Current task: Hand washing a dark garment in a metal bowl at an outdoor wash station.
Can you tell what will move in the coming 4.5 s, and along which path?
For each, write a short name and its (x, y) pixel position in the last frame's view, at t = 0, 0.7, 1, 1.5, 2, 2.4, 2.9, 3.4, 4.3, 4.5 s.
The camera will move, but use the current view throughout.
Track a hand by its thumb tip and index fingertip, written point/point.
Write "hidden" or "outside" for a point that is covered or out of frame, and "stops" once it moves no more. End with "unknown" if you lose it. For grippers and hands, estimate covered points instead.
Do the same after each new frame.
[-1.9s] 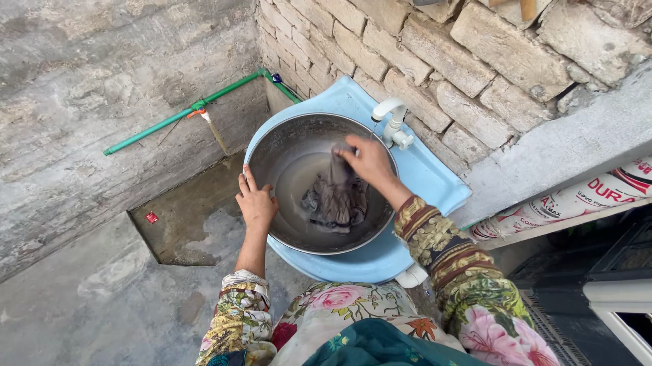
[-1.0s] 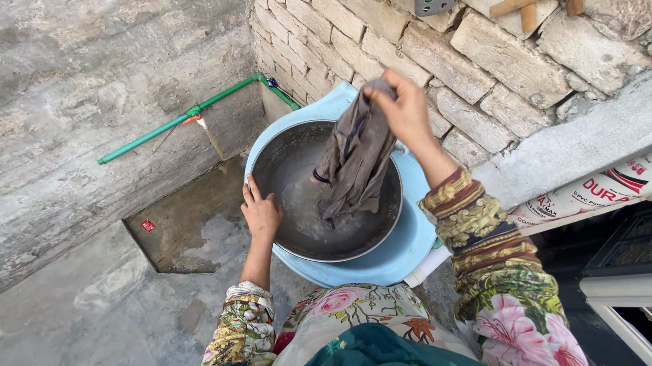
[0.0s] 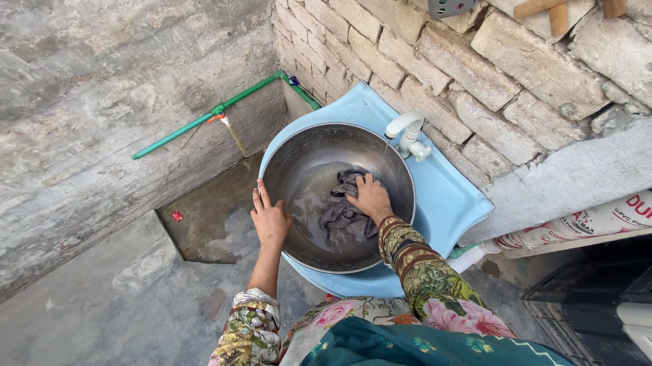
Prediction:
dark grey garment: (348, 206) (349, 209) (350, 210) (350, 210) (351, 213) (342, 213) (338, 215) (345, 213) (368, 160) (379, 134)
right hand: (347, 199)/(358, 178) (365, 174)/(378, 167) (356, 168)/(366, 153) (347, 193)/(354, 178) (377, 172)/(390, 166) (339, 227)/(339, 196) (335, 201)/(347, 190) (379, 193)/(368, 190) (387, 74)/(383, 80) (394, 31)/(398, 43)

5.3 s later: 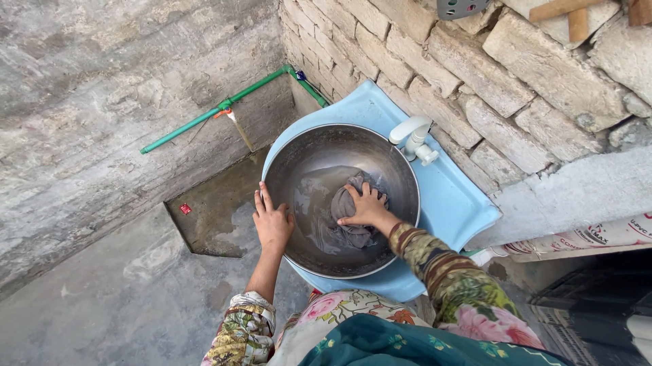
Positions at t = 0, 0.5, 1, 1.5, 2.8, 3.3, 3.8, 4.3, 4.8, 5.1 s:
dark grey garment: (352, 208) (351, 210) (360, 204) (352, 205) (396, 127) (364, 201) (360, 202) (356, 201) (360, 189) (355, 192)
right hand: (340, 224)/(347, 188) (341, 190)/(356, 178) (382, 186)/(361, 186) (353, 213)/(363, 192) (453, 66)/(423, 67) (378, 176)/(364, 174) (344, 192)/(361, 175) (345, 179)/(362, 170) (346, 234)/(356, 226) (361, 200)/(365, 205)

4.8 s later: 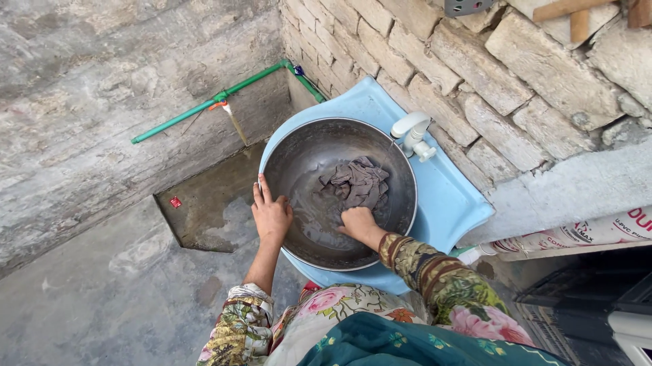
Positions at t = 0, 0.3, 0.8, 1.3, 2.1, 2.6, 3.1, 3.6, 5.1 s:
dark grey garment: (356, 185) (351, 188) (389, 147) (395, 161) (334, 190) (351, 185) (401, 117) (372, 185) (363, 196)
left hand: (287, 206)/(285, 200) (289, 206)/(286, 200) (291, 207)/(288, 199) (362, 209)/(356, 200) (309, 158)/(309, 163) (292, 200)/(283, 184) (286, 205)/(286, 192) stops
right hand: (340, 230)/(351, 222) (357, 196)/(361, 201) (449, 68)/(456, 78) (430, 114)/(436, 116) (345, 213)/(348, 196) (363, 149)/(359, 147) (424, 42)/(422, 35) (378, 156)/(376, 150) (387, 180)/(379, 162)

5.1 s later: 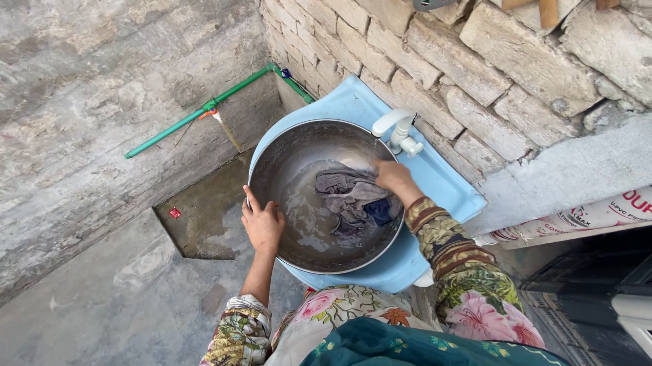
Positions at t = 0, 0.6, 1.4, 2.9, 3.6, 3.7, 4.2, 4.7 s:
dark grey garment: (356, 198) (342, 203) (349, 203) (351, 200) (346, 196) (351, 195) (349, 201) (336, 195)
left hand: (277, 213)/(275, 206) (277, 211)/(275, 206) (275, 210)/(273, 204) (278, 211)/(274, 201) (353, 144)/(348, 137) (374, 145)/(370, 141) (371, 142)/(364, 153) (311, 149)/(296, 148)
right hand: (379, 180)/(370, 162) (347, 184)/(355, 181) (371, 199)/(380, 198) (367, 142)/(365, 152) (347, 183)/(355, 155) (334, 182)/(351, 151) (338, 169)/(346, 154) (350, 174)/(353, 158)

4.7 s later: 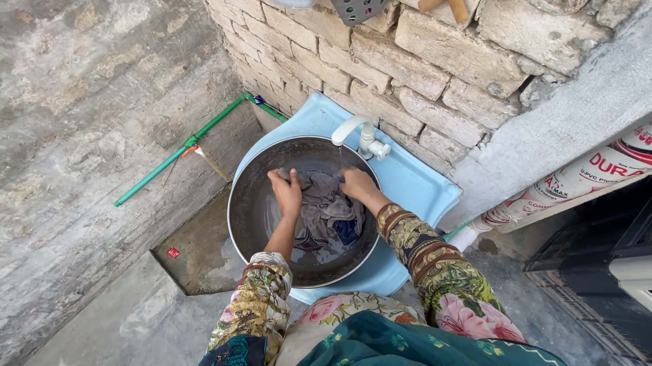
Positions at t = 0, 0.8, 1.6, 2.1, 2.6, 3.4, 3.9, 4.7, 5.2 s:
dark grey garment: (326, 209) (330, 205) (312, 176) (309, 146) (337, 194) (337, 195) (336, 192) (334, 191) (305, 178)
metal bowl: (305, 211) (305, 211) (311, 207) (314, 206) (307, 204) (306, 200) (306, 206) (306, 201) (314, 201)
left hand: (293, 170)/(279, 171) (325, 187)/(311, 181) (292, 108)/(303, 101) (276, 65)/(289, 49) (338, 206)/(347, 172) (348, 180)/(336, 180) (354, 198)/(350, 172) (343, 195)/(334, 168) (287, 122)/(286, 124)
right hand: (336, 187)/(337, 170) (358, 175)/(356, 171) (372, 206)/(372, 193) (376, 207)/(376, 196) (372, 207)/(373, 196) (375, 205)/(375, 195) (373, 208)/(374, 198) stops

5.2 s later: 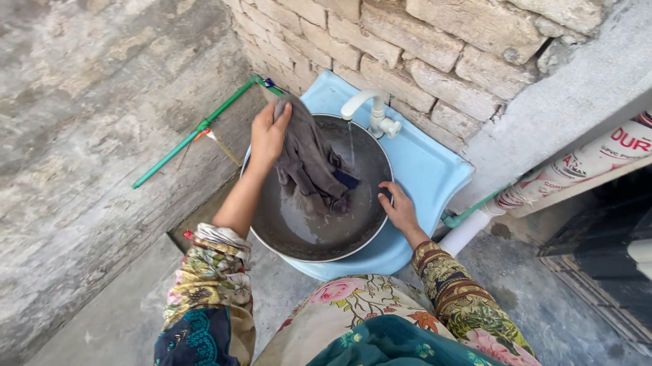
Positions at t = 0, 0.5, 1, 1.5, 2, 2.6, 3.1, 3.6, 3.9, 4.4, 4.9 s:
dark grey garment: (308, 163) (296, 119) (331, 189) (325, 190) (323, 192) (326, 188) (332, 195) (334, 196) (330, 198) (326, 200) (324, 195)
left hand: (289, 107)/(288, 110) (276, 17)/(274, 7) (320, 147)/(314, 138) (352, 182)/(336, 168) (348, 172)/(337, 170) (355, 205)/(352, 183) (336, 198)/(330, 177) (333, 201)/(328, 187) (331, 207)/(327, 194) (327, 204)/(324, 194) (309, 141)/(303, 140)
right hand: (381, 196)/(382, 186) (382, 195)/(384, 186) (380, 197)/(382, 189) (378, 193)/(379, 183) (377, 194)/(377, 185) (379, 198)/(380, 188) (382, 198)/(383, 187) (384, 181)/(386, 171) (384, 135)/(393, 118) (392, 122)/(394, 124) (389, 176)/(395, 161)

